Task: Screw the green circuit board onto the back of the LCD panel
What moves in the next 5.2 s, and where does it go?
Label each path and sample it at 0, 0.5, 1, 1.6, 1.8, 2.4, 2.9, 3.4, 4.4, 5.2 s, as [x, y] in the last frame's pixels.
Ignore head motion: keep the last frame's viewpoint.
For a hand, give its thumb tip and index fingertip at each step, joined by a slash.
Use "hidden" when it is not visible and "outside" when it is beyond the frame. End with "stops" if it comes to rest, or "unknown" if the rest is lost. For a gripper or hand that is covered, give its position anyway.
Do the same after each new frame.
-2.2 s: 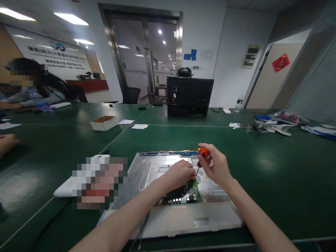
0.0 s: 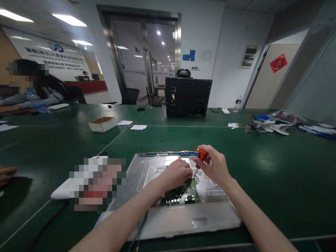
right hand: [195, 158]/[197, 150] [195, 159]/[196, 151] [197, 158]/[196, 150] [195, 158]/[197, 152] [194, 156]/[199, 154] [194, 160]/[197, 159] [195, 160]/[193, 156] [198, 163]/[193, 157] [194, 155]/[195, 153] [191, 158]/[198, 155]

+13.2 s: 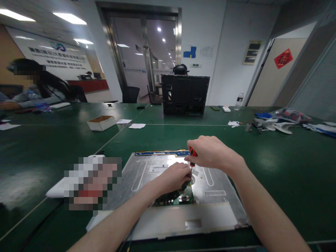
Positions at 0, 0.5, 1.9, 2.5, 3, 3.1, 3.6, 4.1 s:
orange-handled screwdriver: [193, 159] [192, 159] [192, 159] [192, 159] [191, 159] [191, 159] [193, 157] [203, 144]
left hand: [188, 179]/[188, 180] [188, 178]/[189, 180] [189, 179]/[188, 180] [188, 178]/[188, 181] [188, 178]/[188, 181] [187, 178]/[188, 181] [188, 179]/[189, 180] [170, 157]/[171, 158]
right hand: [189, 158]/[193, 154] [192, 160]/[192, 155] [189, 159]/[191, 155] [190, 159]/[191, 154] [188, 160]/[190, 153] [189, 160]/[189, 154] [191, 156]/[191, 152] [200, 145]/[203, 141]

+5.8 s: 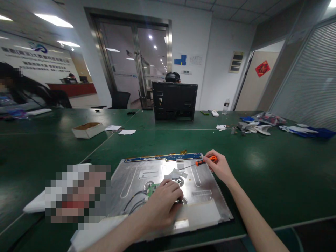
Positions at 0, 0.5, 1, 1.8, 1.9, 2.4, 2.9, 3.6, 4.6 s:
orange-handled screwdriver: [205, 162] [204, 163] [203, 163] [199, 161] [198, 169] [189, 180] [184, 181] stops
right hand: [203, 157]/[206, 160] [202, 158]/[205, 161] [202, 159]/[205, 161] [199, 150]/[199, 153] [198, 159]/[197, 161] [185, 175]/[185, 175] [178, 181]/[177, 171] [179, 179]/[178, 170] [177, 181]/[178, 170]

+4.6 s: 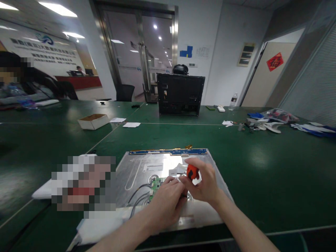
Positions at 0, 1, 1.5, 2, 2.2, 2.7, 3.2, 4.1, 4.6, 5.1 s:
left hand: [181, 198]/[187, 197] [199, 208]/[199, 216] [189, 220]/[178, 225] [185, 200]/[189, 194] [185, 199]/[191, 194] [185, 200]/[190, 197] [184, 201]/[189, 198] [184, 201]/[191, 197] [184, 202]/[190, 197] [185, 199]/[189, 197]
right hand: [183, 176]/[184, 165] [187, 175]/[185, 164] [186, 175]/[184, 163] [187, 175]/[184, 163] [187, 175]/[185, 164] [191, 177]/[184, 162] [191, 177]/[186, 164] [185, 175]/[184, 166] [188, 177]/[184, 162] [192, 177]/[184, 160]

